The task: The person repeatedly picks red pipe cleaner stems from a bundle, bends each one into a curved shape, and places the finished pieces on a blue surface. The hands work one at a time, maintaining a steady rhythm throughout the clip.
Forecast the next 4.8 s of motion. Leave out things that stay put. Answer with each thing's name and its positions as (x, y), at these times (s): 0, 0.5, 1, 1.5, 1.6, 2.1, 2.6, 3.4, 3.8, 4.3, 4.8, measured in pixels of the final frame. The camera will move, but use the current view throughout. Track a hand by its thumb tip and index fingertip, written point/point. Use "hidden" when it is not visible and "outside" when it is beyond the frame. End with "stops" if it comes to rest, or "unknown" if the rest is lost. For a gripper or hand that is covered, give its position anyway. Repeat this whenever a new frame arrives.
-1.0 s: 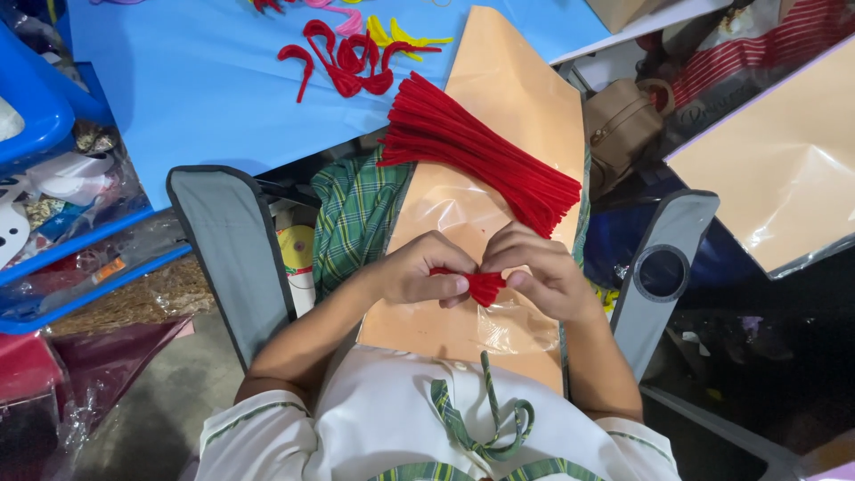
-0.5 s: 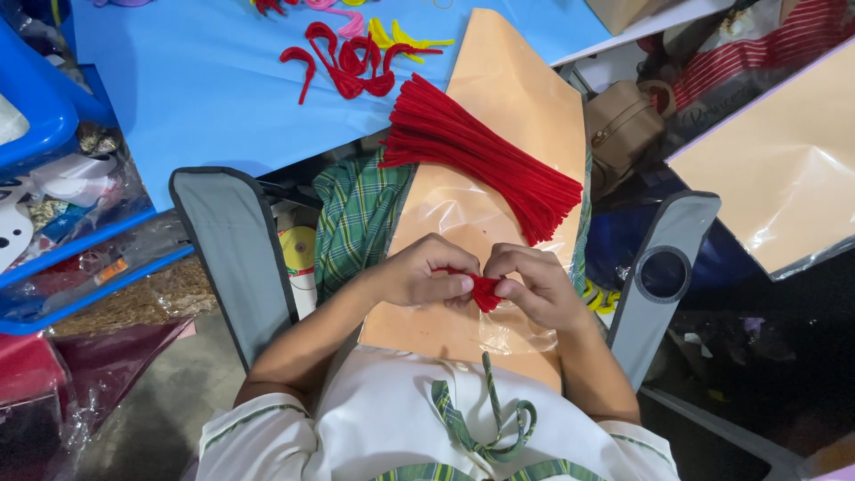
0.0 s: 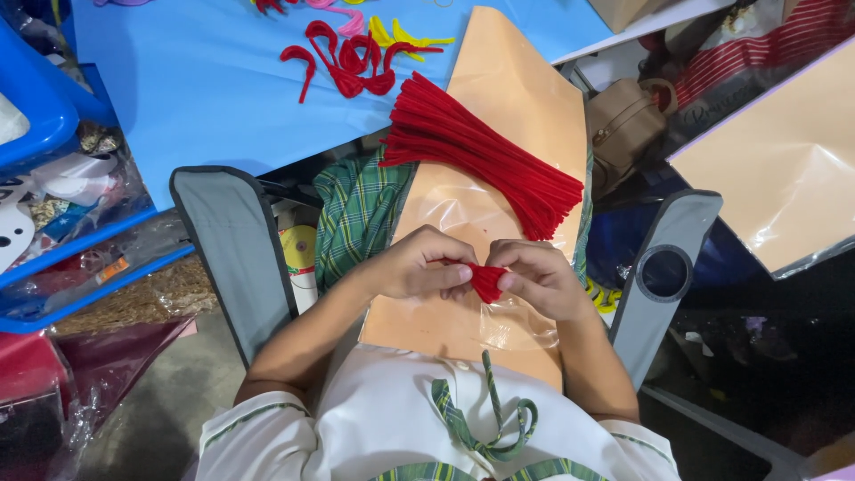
bent red pipe cleaner petal: (485, 281) (480, 263) (478, 266) (480, 279) (482, 279) (483, 290) (484, 286) (326, 74) (316, 80) stops
bundle of red pipe cleaners: (481, 151) (481, 151) (481, 151) (481, 151) (481, 151) (481, 151) (481, 151) (481, 151) (475, 146) (466, 156) (462, 160)
left hand: (467, 271)/(478, 284) (465, 265)/(467, 279) (466, 263)/(465, 281) (467, 272)/(482, 282) (469, 273)/(485, 279) (467, 282)/(478, 294) (469, 274)/(477, 291) (330, 93)/(306, 62) (412, 174)/(409, 176) (416, 202)/(405, 221) (411, 201)/(403, 220)
right hand: (495, 280)/(487, 278) (501, 255)/(502, 254) (499, 266)/(499, 269) (495, 281)/(493, 272) (498, 282)/(501, 271) (504, 298)/(490, 285) (492, 288)/(491, 285) (485, 222)/(478, 216) (492, 203)/(513, 144) (509, 189)/(505, 151) (497, 199)/(503, 189)

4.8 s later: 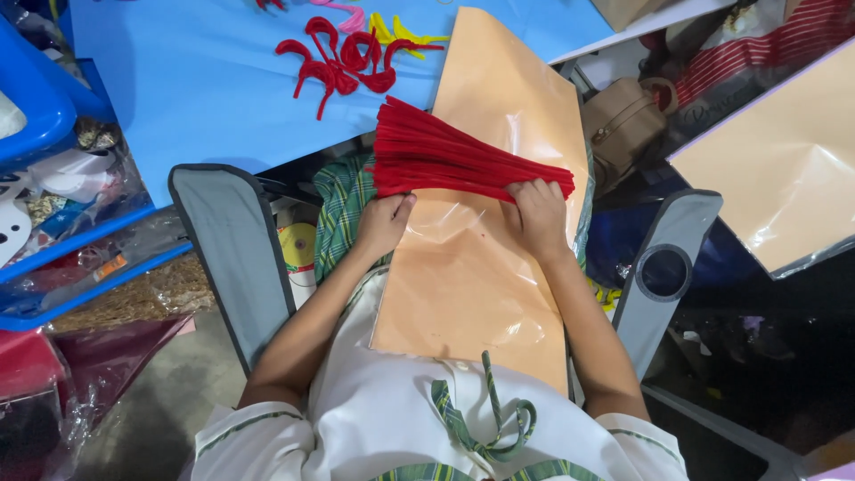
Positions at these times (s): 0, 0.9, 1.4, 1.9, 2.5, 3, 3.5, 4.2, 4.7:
left hand: (412, 201)/(404, 220) outside/(454, 468) outside/(458, 465) outside (521, 468)/(565, 468) (493, 472)/(500, 463) (436, 262)/(441, 266) (454, 252)/(449, 258) (445, 204)/(448, 210)
right hand: (499, 199)/(505, 189) (514, 190)/(515, 196) (512, 192)/(516, 199) (514, 195)/(519, 200) (509, 190)/(507, 190) (515, 190)/(507, 189) (512, 199)/(511, 197) (523, 200)/(523, 193) (508, 220)/(515, 229)

